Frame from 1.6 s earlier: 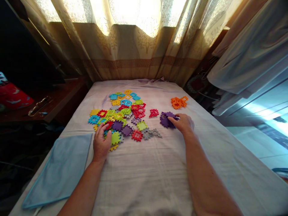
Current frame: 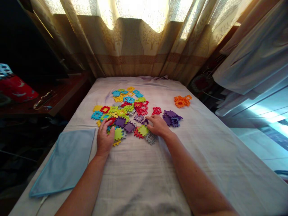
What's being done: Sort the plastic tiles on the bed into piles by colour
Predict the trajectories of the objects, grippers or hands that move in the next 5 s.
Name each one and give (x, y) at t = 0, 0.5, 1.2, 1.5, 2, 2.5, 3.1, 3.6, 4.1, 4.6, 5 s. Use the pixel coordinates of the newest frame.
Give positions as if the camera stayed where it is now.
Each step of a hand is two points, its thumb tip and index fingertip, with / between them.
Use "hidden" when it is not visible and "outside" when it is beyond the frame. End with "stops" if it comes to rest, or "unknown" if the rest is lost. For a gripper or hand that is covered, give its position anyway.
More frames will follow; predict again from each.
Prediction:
purple open-frame tile: (146, 122) (149, 123) (178, 110) (175, 117) hidden hidden hidden hidden hidden hidden hidden
purple lattice tile: (139, 118) (139, 118) (139, 118) (139, 118) (139, 118) (139, 118) (143, 120) (168, 114) (169, 115) hidden hidden
right hand: (148, 125)/(145, 117) (151, 123)/(152, 121) (180, 115)/(182, 116) (179, 117)/(181, 119) (167, 112)/(167, 114) (141, 122)/(140, 121) (144, 123)/(144, 117) (169, 115)/(167, 114) (169, 115)/(169, 115) (128, 133)/(130, 125) (130, 128)/(131, 128)

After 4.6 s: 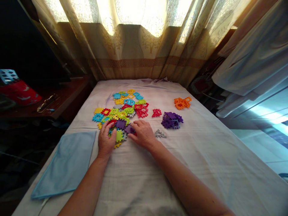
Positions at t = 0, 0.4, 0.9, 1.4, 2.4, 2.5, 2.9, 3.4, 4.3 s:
solid purple tile: (129, 130) (129, 125) (175, 115) (175, 119) hidden hidden hidden hidden hidden
purple plastic tile: hidden hidden hidden hidden (132, 112) (132, 113) (134, 113) (171, 116) hidden
solid purple tile: (121, 124) (121, 124) (121, 124) (121, 124) (121, 124) (121, 124) (121, 124) (121, 124) (129, 127)
left hand: (114, 129)/(114, 123) (114, 129)/(114, 124) (114, 129)/(114, 124) (115, 129)/(113, 123) (116, 130)/(116, 125) (117, 130)/(116, 125) (118, 131)/(117, 125) (118, 130)/(118, 127) (120, 132)/(122, 128)
right hand: (128, 135)/(130, 127) (130, 130)/(131, 130) (179, 114)/(175, 116) (182, 118)/(178, 118) (134, 113)/(134, 112) (134, 114)/(135, 112) (133, 115)/(137, 112) (164, 115)/(170, 114) (131, 134)/(130, 124)

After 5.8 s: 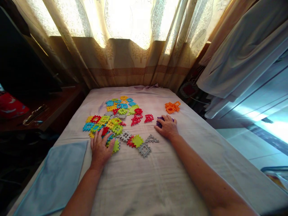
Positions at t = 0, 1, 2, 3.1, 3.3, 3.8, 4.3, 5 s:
solid lime green tile: (116, 145) (116, 145) (119, 139) (123, 140) stops
left hand: (112, 139)/(111, 133) (112, 139)/(110, 133) (121, 137)/(115, 129) (129, 111)/(127, 109) (120, 106)/(119, 108) (121, 111)/(120, 109) (99, 120)/(94, 118) (121, 148)/(113, 130)
right hand: (155, 126)/(156, 121) (164, 124)/(167, 119) (131, 137)/(132, 122) (145, 116)/(144, 112) (143, 108)/(143, 105) (124, 107)/(125, 104) (140, 112)/(142, 109) (129, 142)/(130, 131)

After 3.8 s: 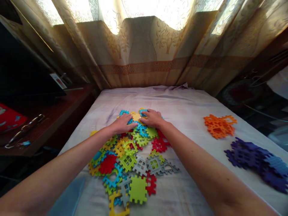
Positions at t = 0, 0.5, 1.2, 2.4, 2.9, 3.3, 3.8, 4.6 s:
solid lime green tile: (138, 190) (138, 190) outside hidden hidden hidden hidden hidden
lime green tile: hidden hidden hidden hidden (157, 176) (165, 177) (198, 174) (211, 182)
left hand: (136, 125)/(134, 120) (105, 137)/(101, 130) (134, 201)/(122, 164) (132, 196)/(132, 184) (131, 197)/(131, 183) (131, 197)/(132, 182) (130, 196)/(132, 181) (130, 195)/(131, 181)
right hand: (139, 119)/(141, 113) (163, 128)/(165, 123) (148, 194)/(150, 168) (154, 184)/(154, 167) (159, 174)/(156, 162) (171, 166)/(165, 161) (195, 159)/(191, 153) (166, 149)/(169, 136)

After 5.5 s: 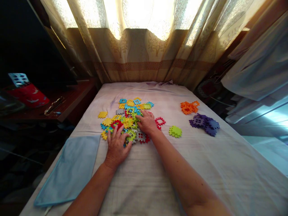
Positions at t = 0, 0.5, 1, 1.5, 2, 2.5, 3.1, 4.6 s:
lime green tile: (137, 119) (146, 114) (175, 122) (175, 126) (175, 127) hidden hidden hidden
lime green lattice tile: (131, 135) (131, 135) (131, 135) (131, 135) (129, 136) (159, 121) (172, 127) (172, 129)
left hand: (129, 141)/(129, 137) (130, 141)/(129, 136) (130, 140)/(129, 136) (130, 141)/(129, 137) (112, 132)/(113, 127) (112, 132)/(111, 126) (110, 132)/(111, 125) (105, 131)/(106, 125)
right hand: (138, 122)/(135, 117) (151, 116)/(148, 114) (178, 124)/(177, 123) (176, 124)/(174, 124) (127, 144)/(131, 138) (163, 119)/(160, 119) (175, 122)/(173, 122) (113, 129)/(116, 124)

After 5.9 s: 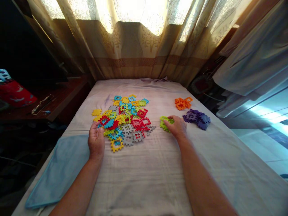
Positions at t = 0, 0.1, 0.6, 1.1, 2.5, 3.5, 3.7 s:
lime green tile: hidden hidden hidden (107, 130) (174, 124) stops
left hand: (102, 128)/(99, 123) (101, 128)/(99, 123) (99, 128)/(99, 123) (99, 128)/(99, 123) (114, 145)/(113, 143) (107, 141)/(107, 140) (105, 139)/(105, 138)
right hand: (165, 120)/(168, 119) (165, 120)/(168, 119) (124, 130)/(122, 129) (111, 130)/(110, 130) (122, 139)/(119, 132) (111, 141)/(115, 136) (114, 140)/(115, 136)

